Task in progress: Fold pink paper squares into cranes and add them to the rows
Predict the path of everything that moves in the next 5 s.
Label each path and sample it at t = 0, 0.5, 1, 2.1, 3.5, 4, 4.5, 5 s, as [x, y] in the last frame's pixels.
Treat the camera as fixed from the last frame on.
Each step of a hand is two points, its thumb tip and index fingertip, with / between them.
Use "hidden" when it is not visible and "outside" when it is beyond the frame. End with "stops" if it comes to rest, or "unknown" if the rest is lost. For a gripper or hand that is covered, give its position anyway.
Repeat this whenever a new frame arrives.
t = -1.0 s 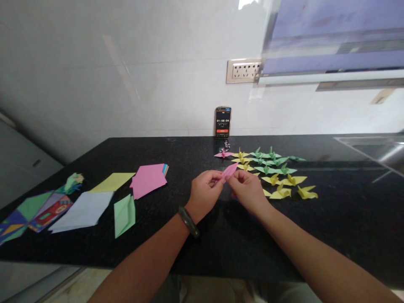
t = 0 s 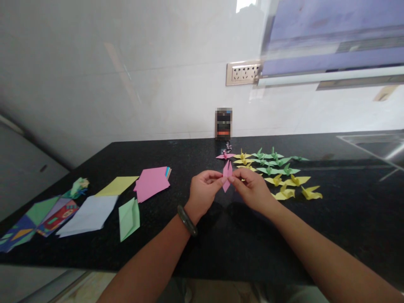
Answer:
partly folded pink paper crane: [227, 176] [226, 177] [223, 180] [227, 182] [233, 180] [231, 185] [226, 183] [223, 183]
left hand: [227, 178]/[223, 176] [226, 179]/[221, 171] [229, 179]/[226, 186] [231, 185]/[228, 192] [235, 192]/[232, 195] [234, 187]/[230, 189] [226, 179]/[223, 178] [223, 176]/[221, 176]
right hand: [230, 178]/[232, 184] [228, 178]/[229, 183] [227, 180]/[228, 186] [225, 182]/[230, 184] [234, 169]/[239, 180] [228, 176]/[237, 188] [229, 176]/[233, 189] [225, 189]/[226, 184]

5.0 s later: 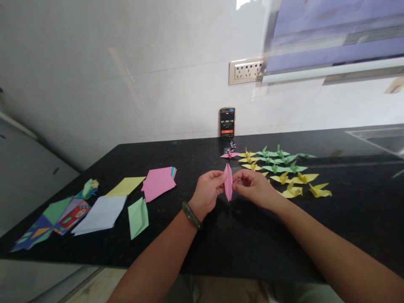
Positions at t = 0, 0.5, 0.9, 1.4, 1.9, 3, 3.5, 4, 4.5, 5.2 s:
left hand: [229, 175]/[226, 175] [228, 178]/[225, 177] [232, 180]/[233, 178] [234, 184]/[235, 182] [233, 181]/[232, 180] [235, 180]/[229, 179] [235, 177]/[228, 173] [237, 181]/[233, 179] [235, 179]/[237, 183] [235, 177]/[233, 178]
right hand: [231, 187]/[232, 183] [234, 188]/[226, 187] [234, 180]/[232, 185] [233, 179]/[238, 187] [234, 183]/[235, 186] [238, 175]/[240, 167] [235, 178]/[237, 178] [238, 180]/[235, 180] [241, 182]/[236, 185] [235, 176]/[235, 176]

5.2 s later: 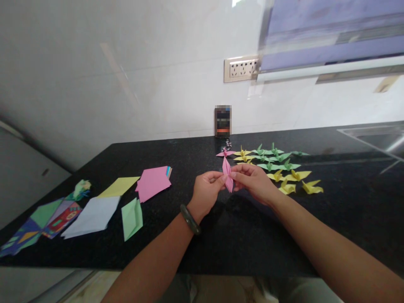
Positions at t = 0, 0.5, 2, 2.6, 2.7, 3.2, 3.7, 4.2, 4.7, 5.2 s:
partly folded pink paper crane: [228, 175] [227, 176] [224, 173] [229, 179] [230, 180] [231, 185] [228, 183] [229, 184] [227, 183] [228, 181]

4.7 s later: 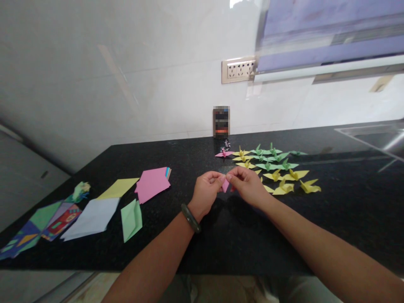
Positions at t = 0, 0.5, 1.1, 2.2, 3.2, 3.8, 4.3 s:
right hand: [226, 175]/[228, 179] [227, 175]/[230, 181] [227, 175]/[224, 169] [230, 176]/[225, 168] [227, 178]/[223, 174] [227, 178]/[228, 184] [225, 181]/[224, 169]

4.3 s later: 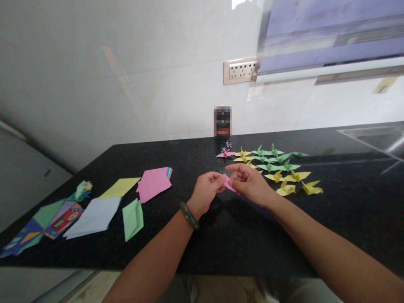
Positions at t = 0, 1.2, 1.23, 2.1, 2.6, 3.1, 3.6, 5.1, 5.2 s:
left hand: [228, 177]/[226, 181] [226, 183]/[226, 186] [226, 182]/[226, 186] [228, 175]/[230, 180] [228, 176]/[227, 177] [236, 187]/[233, 183] [231, 179]/[228, 179] stops
right hand: [227, 182]/[225, 170] [226, 187]/[223, 186] [226, 186]/[224, 185] [231, 182]/[225, 184] [232, 184]/[225, 185] [234, 176]/[234, 182] [230, 180]/[231, 180] [228, 179]/[230, 184] [228, 179]/[229, 186]

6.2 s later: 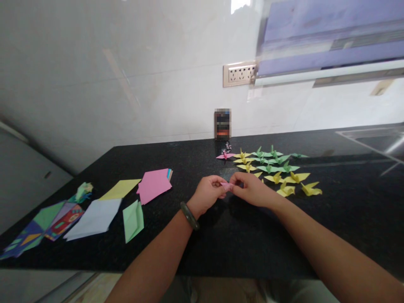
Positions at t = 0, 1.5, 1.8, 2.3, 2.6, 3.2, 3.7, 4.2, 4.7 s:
partly folded pink paper crane: [226, 186] [230, 178] [230, 180] [229, 181] [233, 185] [227, 182] stops
left hand: [234, 187]/[229, 186] [229, 180]/[227, 175] [230, 183]/[226, 178] [229, 184]/[226, 180] [234, 189]/[231, 183] [231, 180]/[226, 181] [230, 181]/[226, 183] [229, 180]/[225, 175] [231, 179]/[227, 180]
right hand: [230, 187]/[232, 189] [231, 180]/[226, 181] [233, 185]/[226, 180] [234, 183]/[227, 182] [234, 177]/[232, 183] [231, 179]/[231, 183] [229, 179]/[231, 184] stops

